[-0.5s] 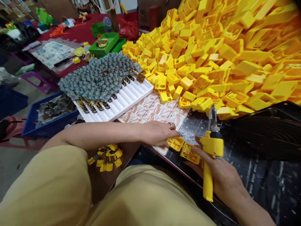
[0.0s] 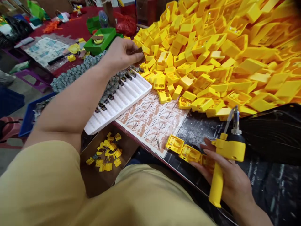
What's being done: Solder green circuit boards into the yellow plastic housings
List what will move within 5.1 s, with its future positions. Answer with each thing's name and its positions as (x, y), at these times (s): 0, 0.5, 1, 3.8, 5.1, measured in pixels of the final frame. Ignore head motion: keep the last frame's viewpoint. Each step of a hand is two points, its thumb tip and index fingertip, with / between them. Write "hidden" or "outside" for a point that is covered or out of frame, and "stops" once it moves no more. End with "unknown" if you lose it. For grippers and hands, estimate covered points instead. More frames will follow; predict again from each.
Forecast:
yellow soldering gun: (230, 149) (197, 137) (226, 149) (218, 181) (231, 181)
yellow plastic housing: (207, 162) (207, 163) (207, 165) (219, 162) (219, 162)
yellow plastic housing: (190, 154) (184, 152) (192, 155) (194, 156) (194, 156)
left hand: (145, 60)/(142, 64) (148, 128)/(157, 133) (164, 139)/(165, 134) (168, 142)/(166, 144) (171, 143)/(168, 143)
right hand: (193, 160)/(201, 150) (176, 153)/(179, 144) (191, 162)/(199, 154) (229, 200)/(229, 196) (238, 198)/(240, 183)

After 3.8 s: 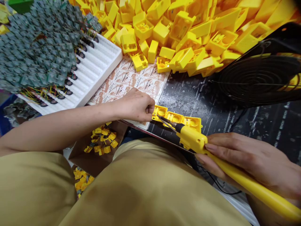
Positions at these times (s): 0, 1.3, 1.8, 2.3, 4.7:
yellow soldering gun: (193, 139) (204, 135) (202, 131) hidden (196, 101)
yellow plastic housing: (192, 124) (192, 124) (192, 124) (192, 124) (181, 121)
yellow plastic housing: (174, 119) (174, 119) (174, 119) (174, 119) (165, 115)
yellow plastic housing: (159, 114) (161, 114) (158, 113) (157, 115) (150, 111)
left hand: (148, 115)/(147, 116) (151, 114)/(149, 115) (149, 107)/(149, 110) (150, 108)/(149, 110) (61, 38)/(59, 31)
right hand: (202, 153)/(202, 149) (210, 149)/(212, 135) (211, 140)/(231, 125) unknown

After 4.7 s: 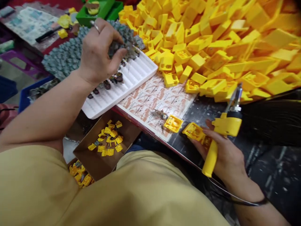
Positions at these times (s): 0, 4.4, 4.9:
yellow soldering gun: (227, 126) (268, 173) (242, 166)
yellow plastic housing: (206, 141) (218, 144) (218, 144)
left hand: (129, 51)/(124, 45) (194, 122)/(191, 124) (191, 124)/(186, 125)
right hand: (194, 140)/(202, 132) (268, 185)/(276, 175) (246, 181)/(255, 187)

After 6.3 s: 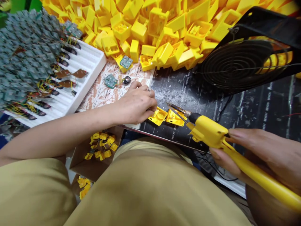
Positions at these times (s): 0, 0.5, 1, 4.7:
yellow soldering gun: hidden hidden (193, 148) (205, 98)
yellow plastic housing: (158, 116) (159, 116) (159, 117) (144, 101)
left hand: (152, 111)/(148, 113) (149, 114)/(145, 117) (150, 114)/(146, 116) (147, 122)/(153, 92)

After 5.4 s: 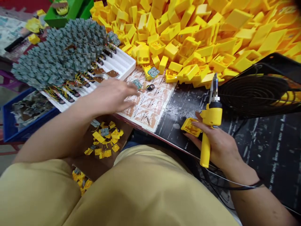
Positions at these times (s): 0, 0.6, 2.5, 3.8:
yellow soldering gun: (212, 116) (232, 117) (238, 155) hidden
yellow plastic housing: (191, 127) (197, 124) (177, 125) (178, 125)
green circuit board with wires: (137, 84) (149, 58) hidden hidden
left hand: (132, 103)/(138, 100) (163, 43)/(161, 46) (170, 117)/(171, 117) (174, 117)/(169, 116)
right hand: (189, 133)/(191, 123) (192, 133)/(202, 119) (234, 163)/(267, 154) unknown

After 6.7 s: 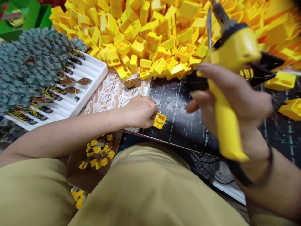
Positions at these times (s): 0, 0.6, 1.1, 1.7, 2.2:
yellow soldering gun: (235, 50) (197, 54) (187, 100) (185, 101) (181, 106)
yellow plastic housing: hidden (175, 89) (163, 121) (164, 120) (157, 124)
green circuit board with wires: (134, 82) (134, 82) (136, 85) (138, 91) (131, 98)
left hand: (149, 119)/(148, 120) (151, 125)/(156, 115) unknown
right hand: (191, 96)/(192, 75) (171, 91)/(172, 80) (166, 129)/(171, 112) (161, 132)/(166, 114) (161, 134)/(163, 118)

